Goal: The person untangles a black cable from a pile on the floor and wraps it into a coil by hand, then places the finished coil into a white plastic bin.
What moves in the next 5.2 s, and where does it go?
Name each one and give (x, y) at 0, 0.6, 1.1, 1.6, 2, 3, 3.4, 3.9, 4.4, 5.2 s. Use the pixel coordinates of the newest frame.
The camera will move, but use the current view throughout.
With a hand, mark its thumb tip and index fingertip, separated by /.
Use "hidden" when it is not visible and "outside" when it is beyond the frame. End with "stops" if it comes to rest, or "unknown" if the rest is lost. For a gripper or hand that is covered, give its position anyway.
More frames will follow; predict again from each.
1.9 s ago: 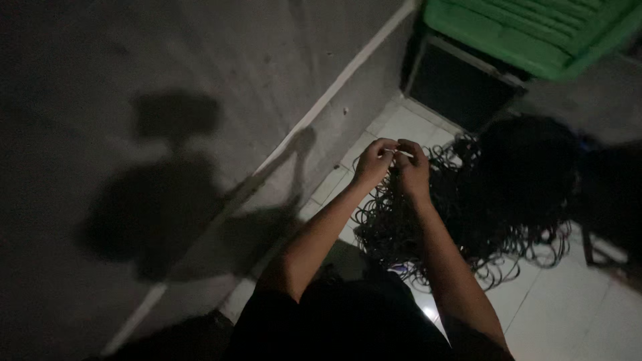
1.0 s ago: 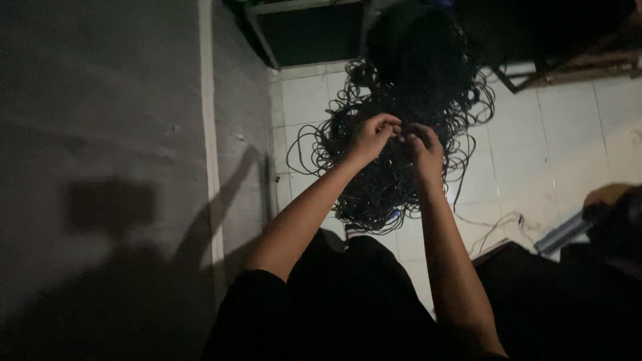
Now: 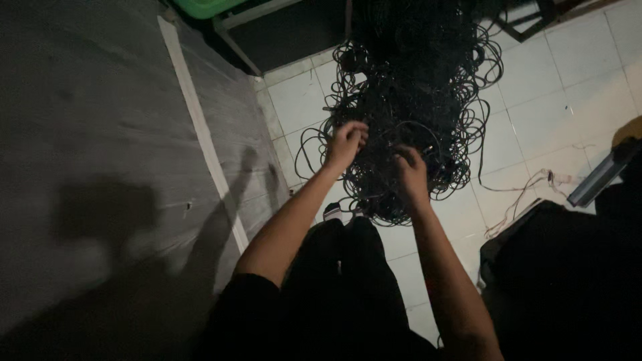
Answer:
black cable: hidden hidden hidden (348, 132) (349, 144) (353, 132) (357, 129) (361, 130) (366, 124) (315, 97)
left hand: (360, 129)/(368, 128) (362, 154)/(362, 150) (341, 140)/(342, 137) (345, 132)/(344, 126) (352, 152)/(344, 144) (366, 115)/(362, 119) (345, 109)/(343, 112) (349, 133)/(336, 131) (354, 109)/(354, 115) (300, 72)/(301, 75)
right hand: (397, 157)/(395, 149) (367, 159)/(365, 156) (346, 145)/(351, 132) (346, 138)/(351, 124) (353, 141)/(358, 134) (357, 142)/(355, 132) (377, 133)/(371, 129) (390, 130)/(386, 129) (408, 117)/(401, 109) (396, 135)/(408, 130)

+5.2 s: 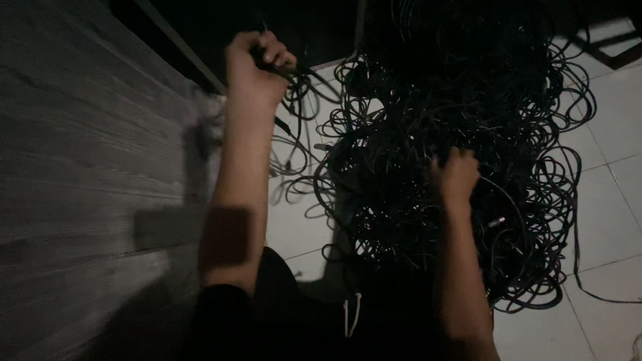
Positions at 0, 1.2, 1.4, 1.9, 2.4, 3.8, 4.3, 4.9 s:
black cable: (289, 80) (323, 76) (336, 98) (602, 91) outside outside outside outside
left hand: (257, 30)/(259, 36) (284, 38)/(304, 50) (311, 60)/(323, 70) (470, 139)/(489, 70) outside (599, 130)/(604, 129) outside (641, 94)/(592, 138)
right hand: (435, 158)/(455, 150) (424, 131)/(429, 124) (493, 124)/(487, 119) outside unknown

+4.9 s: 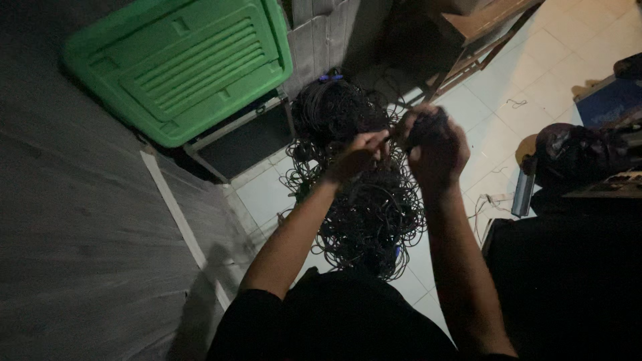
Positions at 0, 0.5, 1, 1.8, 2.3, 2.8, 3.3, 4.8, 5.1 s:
black cable: (427, 130) (431, 131) (392, 167) (490, 131) (444, 130) (457, 120) (404, 169) (405, 154) (388, 169)
left hand: (383, 137)/(381, 154) (376, 162)/(378, 153) (372, 157)/(372, 149) (304, 172)/(306, 186) (406, 155)/(413, 138) (393, 169)/(385, 173) (362, 106)/(352, 127) (395, 144)/(384, 150) (398, 143)/(376, 154)
right hand: (451, 120)/(411, 117) (401, 124)/(419, 127) (397, 145)/(375, 165) (515, 105)/(469, 122) (468, 104)/(425, 127) (445, 115)/(456, 95) (393, 167)/(400, 174) (396, 153)/(397, 161) (404, 155)/(373, 163)

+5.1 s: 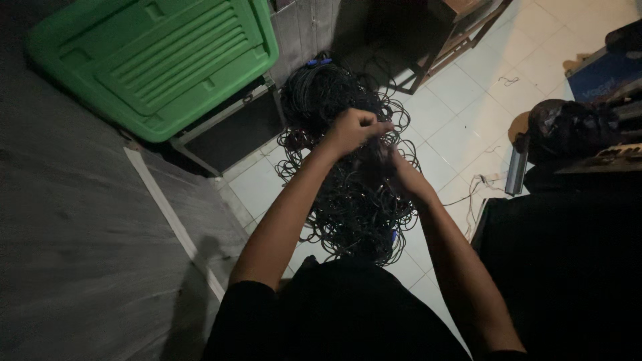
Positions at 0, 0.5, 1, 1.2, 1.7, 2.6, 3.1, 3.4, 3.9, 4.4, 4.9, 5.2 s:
black cable: (381, 155) (421, 128) (459, 111) (420, 130) (385, 164) (430, 116) (384, 166) (406, 155) (430, 118) (393, 152) (386, 176) (423, 119)
left hand: (391, 129)/(368, 141) (384, 152)/(391, 160) (373, 176)/(370, 179) (371, 151)/(369, 146) (363, 130)/(366, 137) (366, 161)/(363, 163) (372, 139)/(371, 144) (364, 142)/(366, 147) (371, 170)/(368, 173) (374, 144)/(366, 151) (374, 129)/(368, 149) (364, 139)/(364, 158)
right hand: (396, 141)/(365, 149) (463, 117)/(399, 117) (444, 109)/(451, 93) (406, 129)/(407, 125) (424, 137)/(358, 168) (420, 110)/(410, 118) (396, 143)/(368, 165) (441, 125)/(379, 152) (440, 107)/(425, 95) (383, 145)/(380, 161) (389, 185)/(372, 187) (439, 116)/(403, 99)

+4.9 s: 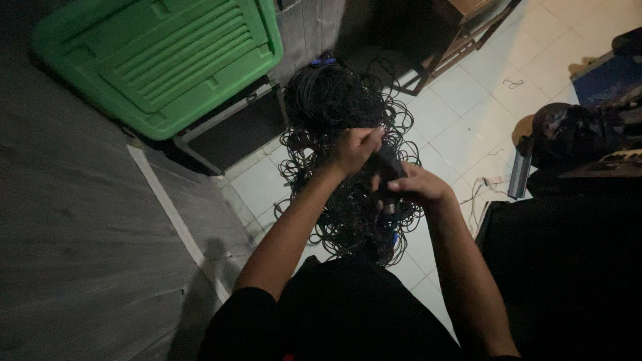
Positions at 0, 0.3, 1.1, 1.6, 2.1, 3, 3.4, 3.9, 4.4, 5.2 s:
black cable: (389, 175) (427, 119) (430, 116) (383, 164) (421, 134) (385, 163) (402, 167) (416, 127) (401, 136) (425, 134)
left hand: (378, 129)/(372, 149) (367, 139)/(367, 158) (385, 128)/(376, 137) (388, 106)/(375, 125) (382, 142)/(384, 142) (398, 134)/(374, 144) (395, 124)/(386, 142) (377, 135)/(370, 141) (380, 143)/(368, 151) (384, 133)/(383, 135)
right hand: (393, 185)/(375, 187) (444, 115)/(408, 99) (407, 117)/(412, 108) (412, 145)/(369, 144) (464, 128)/(412, 101) (398, 159)/(384, 168) (445, 146)/(383, 147) (459, 118)/(419, 99) (399, 126)/(385, 148) (470, 123)/(414, 102)

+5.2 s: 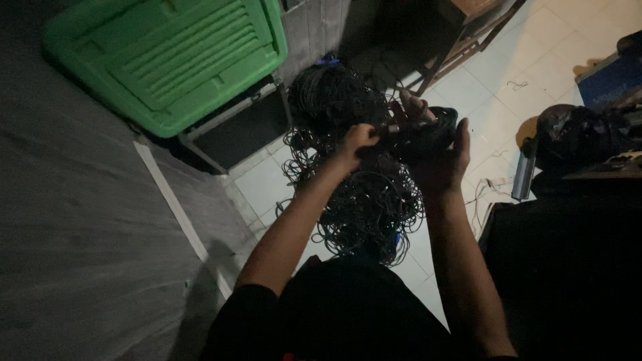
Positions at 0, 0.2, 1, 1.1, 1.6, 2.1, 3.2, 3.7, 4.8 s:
black cable: (426, 135) (421, 132) (418, 123) (405, 138) (400, 177) (427, 127) (391, 166) (400, 165) (429, 143)
left hand: (385, 135)/(385, 137) (381, 144)/(385, 142) (366, 159)/(368, 154) (365, 157)/(368, 146) (370, 146)/(376, 135) (369, 160)/(374, 153) (374, 141)/(378, 133) (368, 145)/(366, 138) (367, 176)/(371, 169)
right hand: (471, 124)/(415, 104) (456, 122)/(417, 100) (391, 129)/(400, 139) (388, 134)/(392, 150) (431, 162)/(376, 160) (462, 121)/(427, 95) (401, 142)/(382, 157) (438, 136)/(387, 139) (399, 142)/(409, 151)

